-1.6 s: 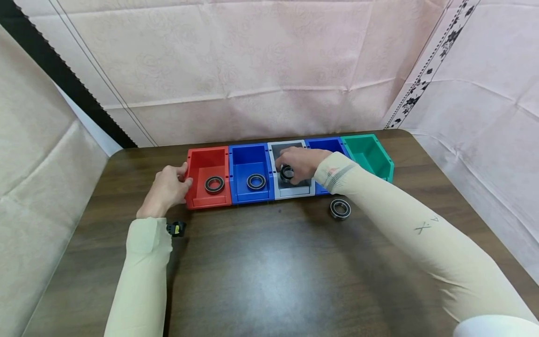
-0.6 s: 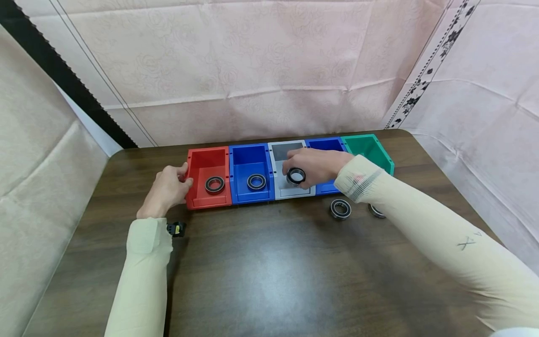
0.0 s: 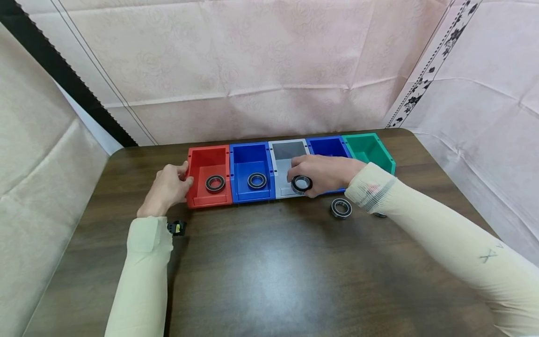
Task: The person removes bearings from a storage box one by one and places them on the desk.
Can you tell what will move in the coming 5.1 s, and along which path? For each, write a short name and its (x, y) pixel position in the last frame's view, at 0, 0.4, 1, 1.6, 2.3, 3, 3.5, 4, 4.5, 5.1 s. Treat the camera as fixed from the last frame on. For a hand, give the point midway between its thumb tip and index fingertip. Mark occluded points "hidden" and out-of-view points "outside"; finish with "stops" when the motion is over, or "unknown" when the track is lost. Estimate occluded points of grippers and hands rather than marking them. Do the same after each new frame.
black and silver ball bearing: (302, 183) (302, 191) (302, 200) (300, 209) stops
right hand: (295, 191) (295, 199) (296, 207) (294, 216) (292, 221) (292, 221) (287, 210) (280, 197) (273, 184) (261, 176)

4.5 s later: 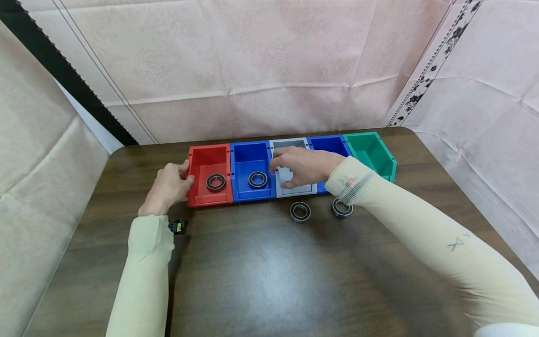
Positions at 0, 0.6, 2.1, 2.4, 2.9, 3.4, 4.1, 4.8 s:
black and silver ball bearing: (258, 180) (258, 180) (254, 181) (253, 181) (247, 180) (247, 179) (248, 177) (249, 175)
right hand: (274, 183) (261, 175) (251, 184) (249, 184) (245, 182) stops

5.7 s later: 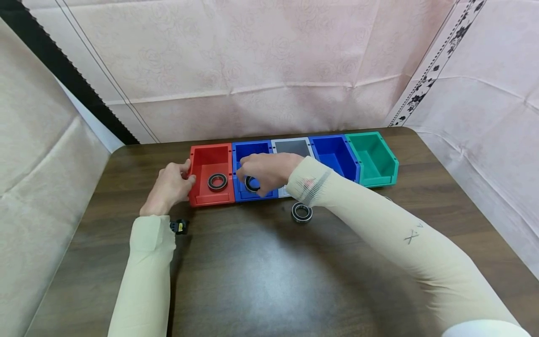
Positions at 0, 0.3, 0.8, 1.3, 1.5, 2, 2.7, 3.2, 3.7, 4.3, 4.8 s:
black and silver ball bearing: (253, 183) (254, 193) (253, 205) (254, 214) stops
right hand: (247, 191) (247, 200) (247, 213) (247, 221) (247, 222) (247, 225) (246, 221) (291, 184) (352, 151) (392, 151) (390, 156)

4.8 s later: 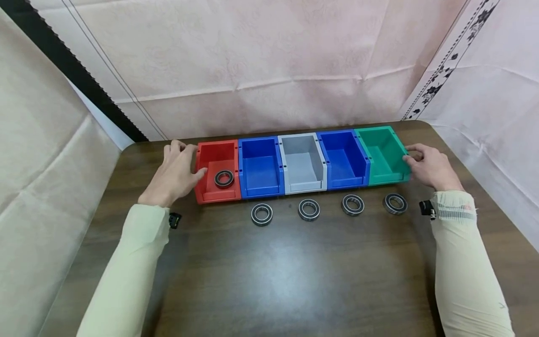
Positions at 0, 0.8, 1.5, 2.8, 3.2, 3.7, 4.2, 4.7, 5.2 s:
black and silver ball bearing: (224, 179) (224, 179) (226, 178) (227, 177) (223, 173) (222, 173) (217, 175) (217, 188) (218, 206)
left hand: (199, 161) (222, 171) (227, 176) (228, 180) (226, 177) (224, 178) (220, 183) (220, 196) (219, 213)

